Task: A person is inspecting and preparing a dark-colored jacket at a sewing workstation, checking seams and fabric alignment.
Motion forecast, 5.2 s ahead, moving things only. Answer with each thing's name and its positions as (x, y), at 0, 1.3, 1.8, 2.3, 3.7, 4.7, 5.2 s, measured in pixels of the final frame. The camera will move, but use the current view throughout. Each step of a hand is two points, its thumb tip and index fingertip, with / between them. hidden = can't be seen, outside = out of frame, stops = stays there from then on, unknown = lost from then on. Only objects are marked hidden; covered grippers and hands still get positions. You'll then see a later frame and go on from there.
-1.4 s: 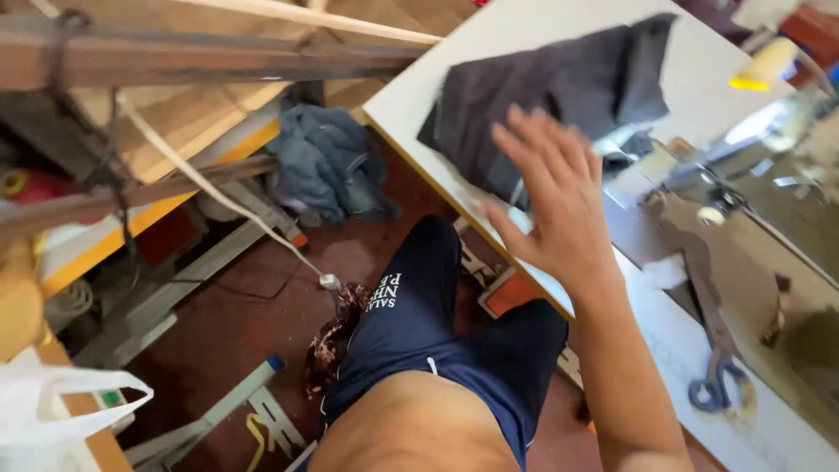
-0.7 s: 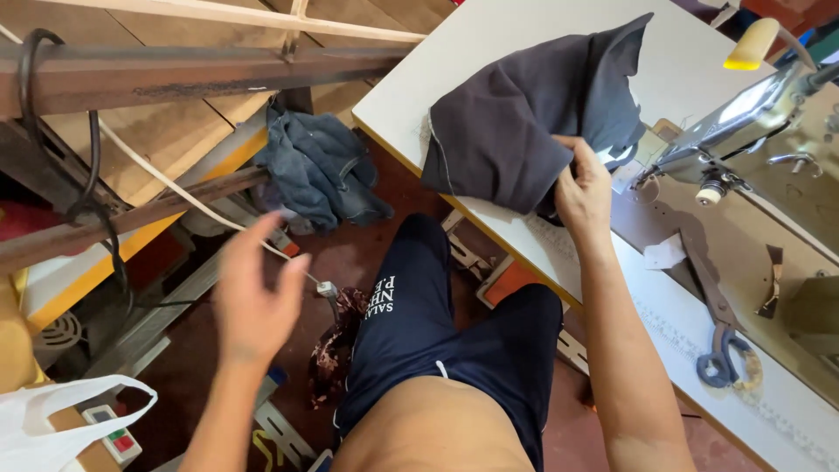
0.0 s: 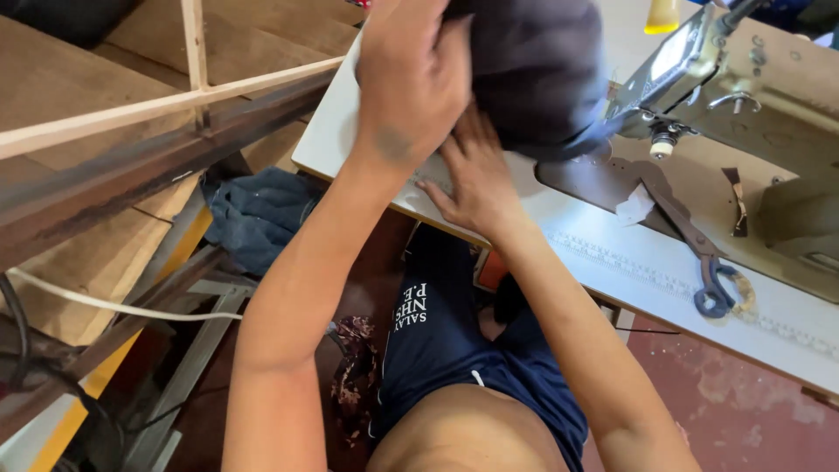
dark gray garment: (531, 72) (446, 125) (437, 135) (437, 135) (443, 136) (431, 135) (452, 142)
right hand: (420, 189)/(434, 122) (464, 256)/(474, 212) (524, 180)/(541, 187) (537, 189)/(540, 189) (544, 181)/(565, 165) (507, 205)/(502, 159) (570, 96)/(600, 113)

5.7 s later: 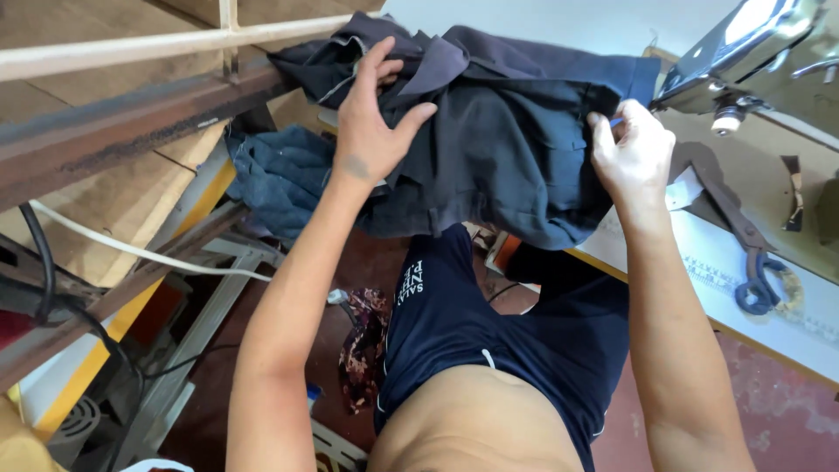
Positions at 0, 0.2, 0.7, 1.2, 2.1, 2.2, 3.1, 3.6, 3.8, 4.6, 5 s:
dark gray garment: (478, 131) (477, 119) (481, 86) (477, 90) (471, 95) (470, 94) (468, 91) (482, 93) (504, 92) (511, 93) (513, 94)
left hand: (429, 104)/(393, 45) (439, 102)/(410, 54) (435, 69)/(412, 38) (402, 83)/(374, 61) (311, 104)/(320, 95) (310, 103)/(318, 91) (356, 102)/(357, 102) (540, 108)/(528, 128) (591, 126)/(575, 146) (595, 137)/(574, 157) (595, 136)/(574, 157)
right hand: (596, 117)/(620, 138) (571, 121)/(599, 88) (544, 118)/(561, 76) (501, 161)/(510, 164) (516, 167)/(520, 158) (514, 168)/(519, 157) (480, 126)/(478, 104) (558, 104)/(552, 120) (618, 132)/(606, 127) (618, 150)/(616, 156) (630, 157)/(626, 168)

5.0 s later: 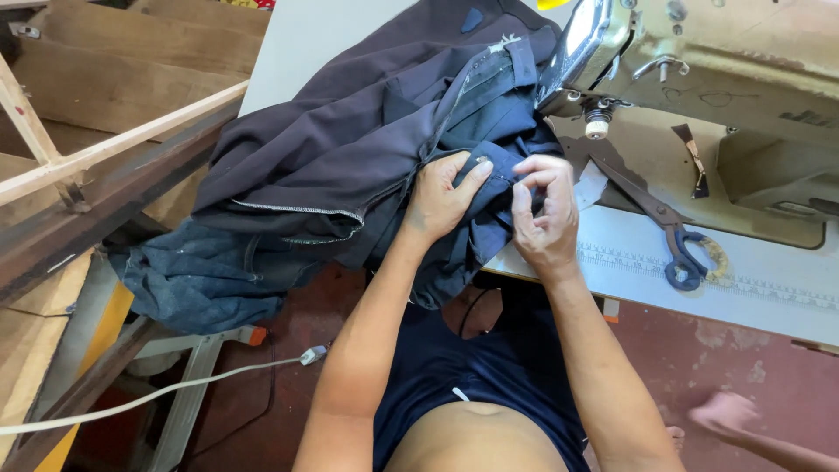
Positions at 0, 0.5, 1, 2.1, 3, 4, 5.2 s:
dark gray garment: (393, 142) (385, 141) (387, 154) (383, 153) (393, 145) (395, 143) (406, 155)
left hand: (488, 160)/(476, 183) (429, 134)/(439, 157) (307, 166)/(318, 179) (323, 128)/(313, 120) (412, 203)/(378, 191) (408, 194)/(408, 181) (434, 166)/(415, 168)
right hand: (520, 180)/(522, 190) (532, 175)/(538, 179) (489, 193)/(492, 190) (447, 242)/(441, 221) (464, 261)/(464, 227) (440, 279)/(436, 242) (532, 162)/(519, 169)

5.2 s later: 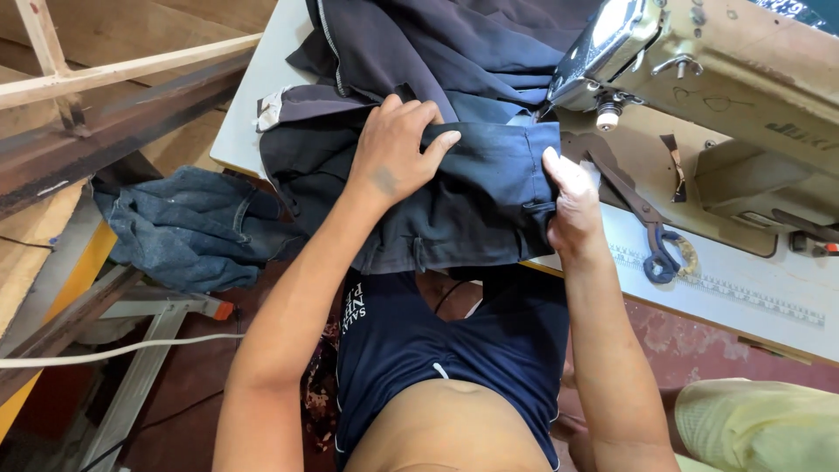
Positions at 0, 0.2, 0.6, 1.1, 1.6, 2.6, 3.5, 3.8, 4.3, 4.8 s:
left hand: (455, 138)/(435, 138) (459, 140)/(442, 137) (485, 142)/(483, 121) (520, 158)/(517, 152) (509, 154)/(503, 161) (505, 169)/(491, 176) (475, 206)/(490, 201) (433, 194)/(435, 177) (338, 142)/(343, 135) (304, 163)/(290, 129)
right hand: (546, 146)/(532, 152) (547, 150)/(532, 155) (547, 153)/(531, 160) (540, 162)/(525, 166) (511, 167)/(522, 170) (526, 164)/(531, 178) (527, 205)/(517, 189) (514, 212)/(504, 204) (516, 197)/(523, 200) (551, 182)/(556, 183)

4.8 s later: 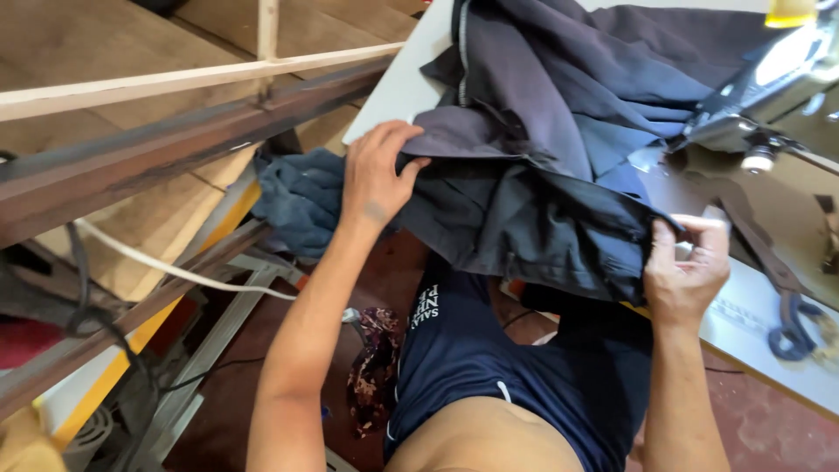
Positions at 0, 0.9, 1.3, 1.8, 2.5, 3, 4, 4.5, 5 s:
dark gray garment: (551, 144) (550, 143) (552, 143) (546, 135) (560, 134) (559, 128) (550, 131) (557, 126) (560, 121)
left hand: (423, 162)/(419, 130) (389, 163)/(390, 155) (419, 194)/(425, 191) (515, 181)/(515, 168) (590, 185)/(579, 164) (609, 202)/(600, 194) (587, 196)/(586, 206) stops
right hand: (666, 223)/(672, 225) (659, 222)/(674, 224) (656, 221)/(672, 223) (647, 219)/(659, 220) (641, 216)/(657, 208) (607, 215)/(618, 215) (602, 217)/(609, 210) (599, 216)/(606, 210) (595, 208)/(603, 203)

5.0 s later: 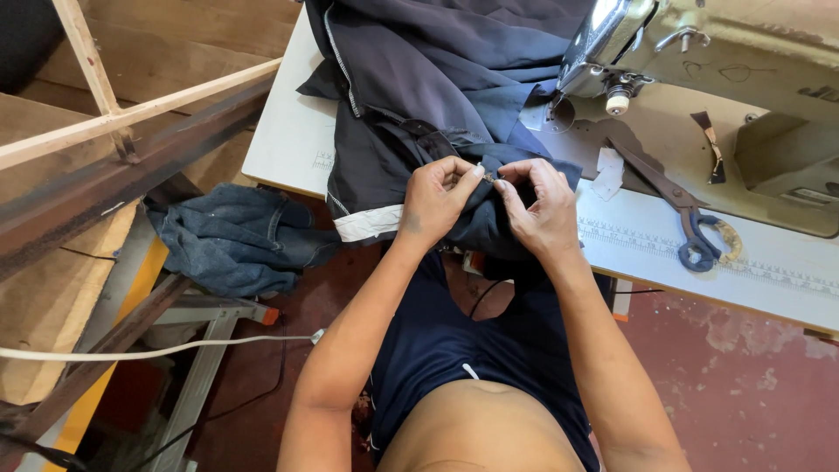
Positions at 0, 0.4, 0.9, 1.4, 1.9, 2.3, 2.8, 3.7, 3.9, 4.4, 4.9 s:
dark gray garment: (439, 105) (437, 105) (435, 106) (430, 113) (429, 114) (437, 120) (436, 118) (432, 105) (446, 105) (474, 120) (465, 116)
left hand: (480, 170)/(483, 176) (479, 170)/(482, 177) (480, 176)/(483, 180) (504, 252)/(497, 256) (484, 211)/(493, 228) (421, 207)/(428, 212) (512, 135)/(507, 108) (561, 149)/(556, 146) (552, 155)/(552, 152) (542, 162)/(540, 156) (551, 168)/(555, 162)
right hand: (495, 180)/(500, 174) (497, 182)/(501, 176) (495, 189)/(513, 153) (509, 193)/(509, 194) (504, 193)/(506, 192) (558, 181)/(583, 163) (576, 176)/(577, 177) (561, 164)/(568, 163) (555, 168)/(568, 161) (804, 262)/(806, 258) outside

